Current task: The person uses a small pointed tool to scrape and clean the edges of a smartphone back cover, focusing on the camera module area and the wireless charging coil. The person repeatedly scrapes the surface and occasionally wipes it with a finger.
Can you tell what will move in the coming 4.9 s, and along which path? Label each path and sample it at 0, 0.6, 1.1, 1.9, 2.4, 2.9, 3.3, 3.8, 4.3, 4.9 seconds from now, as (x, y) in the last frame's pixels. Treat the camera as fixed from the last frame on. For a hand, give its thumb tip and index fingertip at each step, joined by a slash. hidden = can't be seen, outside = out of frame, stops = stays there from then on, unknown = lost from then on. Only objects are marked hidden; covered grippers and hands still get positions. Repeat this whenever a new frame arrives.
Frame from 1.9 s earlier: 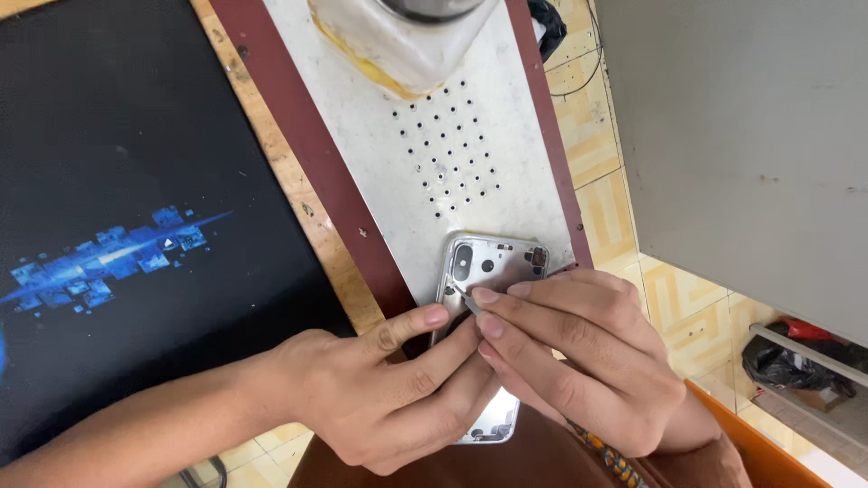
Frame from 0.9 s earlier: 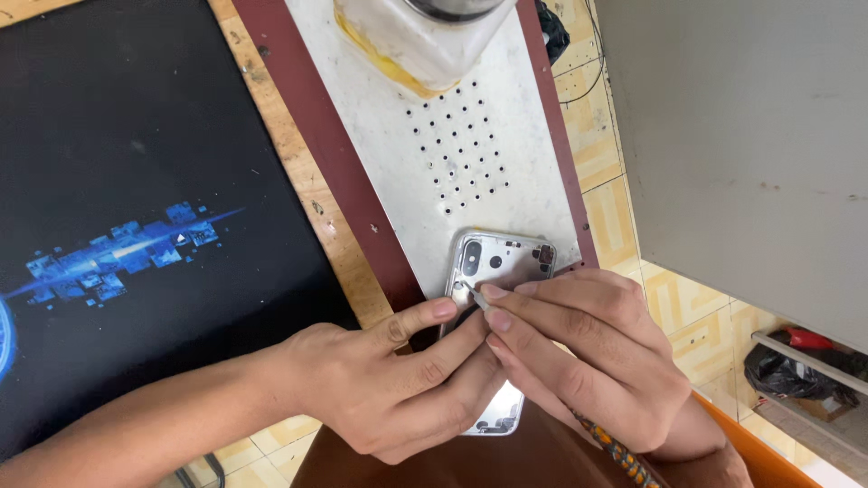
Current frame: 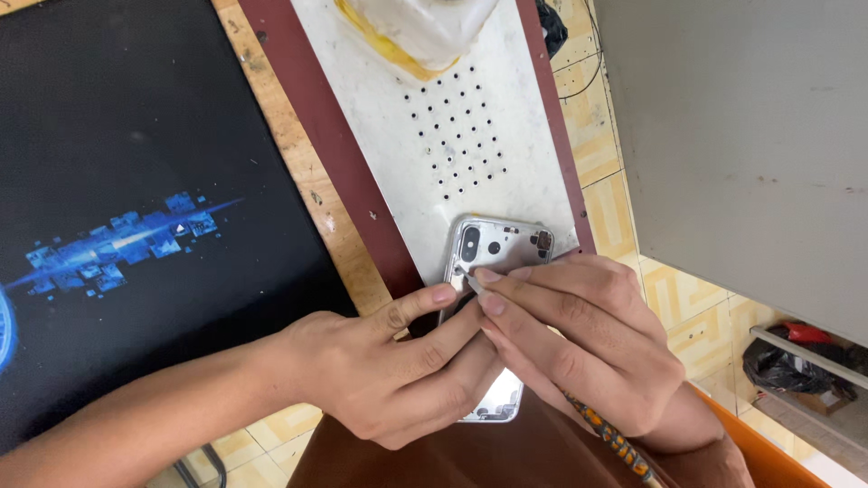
silver smartphone with exposed back: (490, 319) (488, 318) (485, 315) (493, 323) (494, 325) (493, 322) (498, 341) (595, 358) (551, 473) (476, 463)
scraper with orange patterned handle: (567, 396) (562, 392) (568, 384) (649, 383) (578, 379) (570, 381) (764, 441) (745, 432) (740, 456) outside
left hand: (478, 401)/(504, 347) (477, 399)/(502, 344) (479, 397)/(503, 341) (474, 407)/(515, 347) (484, 406)/(514, 350) (482, 408)/(512, 347) (498, 433)/(542, 389) outside/(714, 473) outside/(431, 269) (369, 427)/(443, 283)
right hand: (499, 316)/(491, 297) (495, 321)/(490, 297) (490, 315)/(489, 301) (575, 350)/(571, 324) (496, 303)/(493, 287) (495, 312)/(493, 296) (723, 382)/(701, 321) (636, 384)/(625, 321) (612, 450)/(587, 395) unknown

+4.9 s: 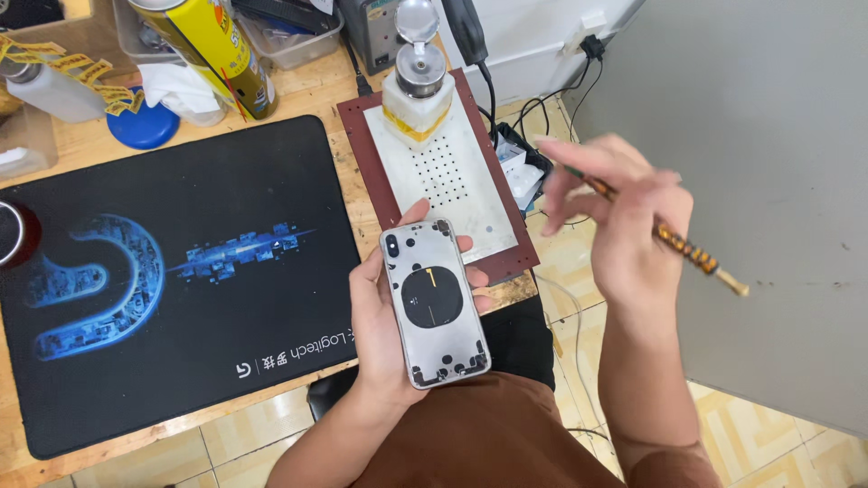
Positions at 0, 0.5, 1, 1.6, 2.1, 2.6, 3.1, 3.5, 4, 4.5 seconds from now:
silver smartphone with exposed back: (434, 301) (450, 302) (449, 294) (445, 283) (441, 277) stops
scraper with orange patterned handle: (648, 224) (528, 96) (508, 358) (470, 355) (465, 361) (454, 360) (446, 353) (444, 352) (444, 348) (447, 345)
left hand: (381, 246)/(421, 201) (402, 249)/(440, 217) (395, 262)/(435, 234) (388, 266)/(429, 240) (384, 259)/(428, 240) stops
right hand: (633, 176)/(542, 156) (444, 68)/(443, 81) (465, 347)/(458, 308) (442, 322)/(434, 316) (439, 333)/(433, 327) (433, 337)/(427, 324) (424, 328)/(421, 317) (421, 324)/(421, 311) stops

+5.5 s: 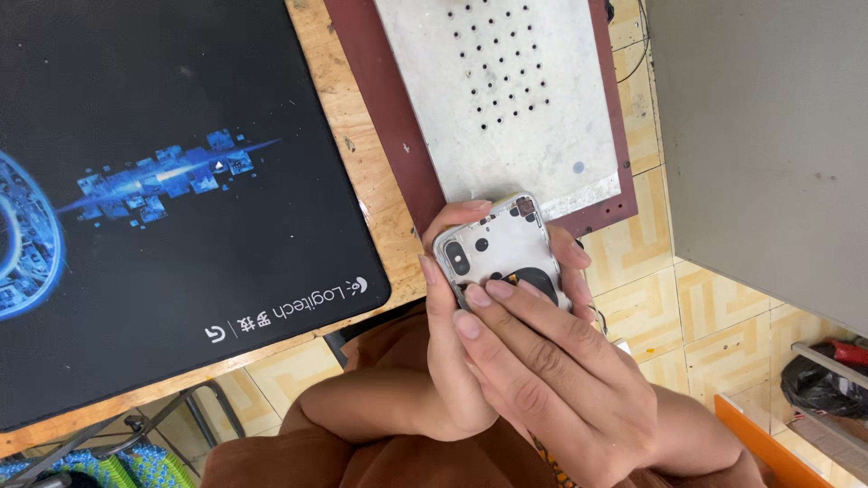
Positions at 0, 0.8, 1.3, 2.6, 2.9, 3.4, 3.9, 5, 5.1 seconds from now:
left hand: (530, 243)/(525, 276) (436, 244)/(547, 250) (415, 261)/(492, 237) (410, 272)/(475, 232) (410, 267)/(478, 234) (412, 273)/(482, 238) (407, 278)/(474, 235) (452, 266)/(548, 242) (460, 271)/(553, 247)
right hand: (479, 355)/(471, 321) (484, 357)/(473, 326) (485, 357)/(479, 324) (484, 352)/(476, 319) (478, 345)/(472, 315) (482, 357)/(478, 324) (481, 352)/(474, 323) (493, 378)/(474, 342) (490, 370)/(470, 342)

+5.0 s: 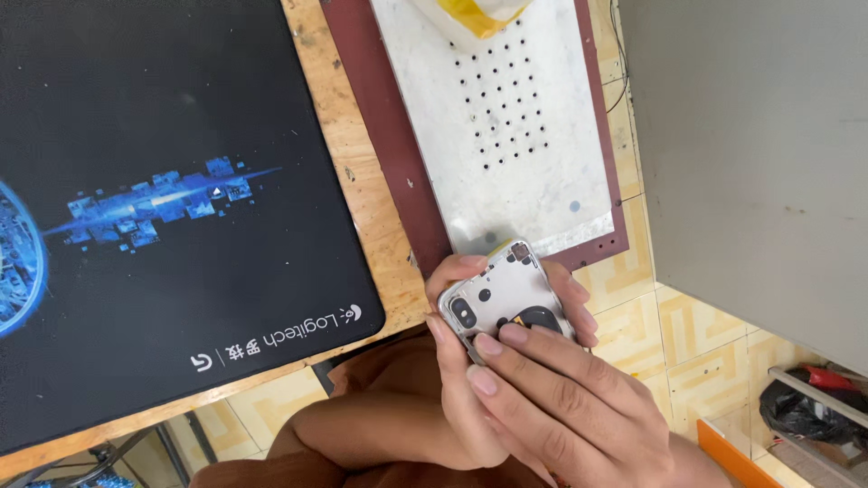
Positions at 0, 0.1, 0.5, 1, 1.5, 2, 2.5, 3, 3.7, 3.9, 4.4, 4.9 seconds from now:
silver smartphone with exposed back: (526, 329) (525, 335) (545, 373) (547, 415) (536, 390) (517, 351) (507, 338) (503, 332) (507, 338) (511, 344) stops
scraper with orange patterned handle: (538, 461) (537, 464) outside hidden outside (567, 477) (542, 462) (517, 450) (513, 461) (521, 472) (515, 459) (523, 467)
left hand: (464, 305)/(552, 280) (470, 309)/(556, 285) (441, 336)/(503, 281) (440, 376)/(517, 286) (431, 349)/(498, 278) (409, 339)/(474, 281) (413, 334)/(469, 283) (411, 321)/(468, 280) (411, 320)/(470, 280) (414, 331)/(466, 287) stops
right hand: (500, 415)/(482, 379) (497, 407)/(478, 379) (546, 487)/(535, 445) unknown

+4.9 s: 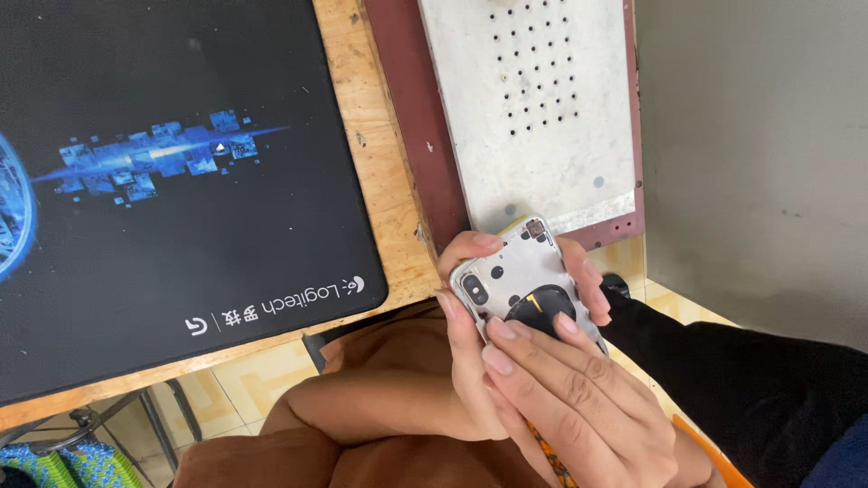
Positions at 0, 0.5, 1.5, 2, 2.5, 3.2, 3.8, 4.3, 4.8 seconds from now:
silver smartphone with exposed back: (540, 310) (551, 305) (547, 319) (541, 319) (544, 317) (567, 480) outside outside (514, 298)
scraper with orange patterned handle: (538, 436) (560, 432) (565, 454) (557, 443) (550, 437) (777, 378) (767, 371) (777, 388) (805, 212)
left hand: (432, 294)/(496, 254) (524, 284)/(561, 276) (441, 302)/(505, 260) (440, 305)/(503, 257) (442, 294)/(508, 261) (550, 425)/(619, 277) (621, 479)/(638, 288) outside/(676, 290) (553, 362)/(613, 190)
right hand: (501, 378)/(495, 361) (512, 392)/(510, 366) (503, 415)/(506, 376) (496, 391)/(505, 362) (498, 390)/(498, 357) (699, 353)/(659, 324) (689, 356)/(646, 348) (648, 433)/(609, 356) (695, 234)/(658, 181)

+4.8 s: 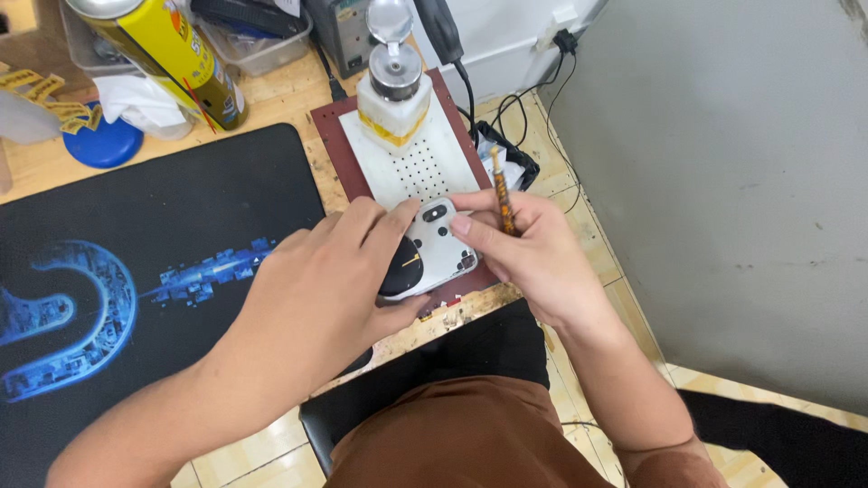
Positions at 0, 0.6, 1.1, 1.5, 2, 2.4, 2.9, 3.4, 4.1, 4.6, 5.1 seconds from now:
scraper with orange patterned handle: (505, 203) (549, 115) (510, 98) (506, 259) (481, 264) (476, 264) (473, 258) (477, 257) stops
left hand: (423, 302)/(408, 204) (404, 300)/(392, 209) (402, 300)/(395, 209) (410, 291)/(404, 204) (405, 277)/(408, 204) (407, 274)/(409, 206) (408, 275)/(409, 206) (410, 272)/(408, 207) (406, 279)/(409, 209) (410, 275)/(409, 206) (411, 270)/(406, 204)
right hand: (458, 219)/(448, 205) (479, 72)/(469, 64) (443, 68)/(430, 75) (477, 252)/(473, 238) (455, 251)/(450, 238) (451, 247)/(448, 237) (448, 241)/(444, 231) (452, 243)/(448, 233) (451, 234)/(446, 228) (454, 227)/(446, 221) (447, 240)/(444, 227)

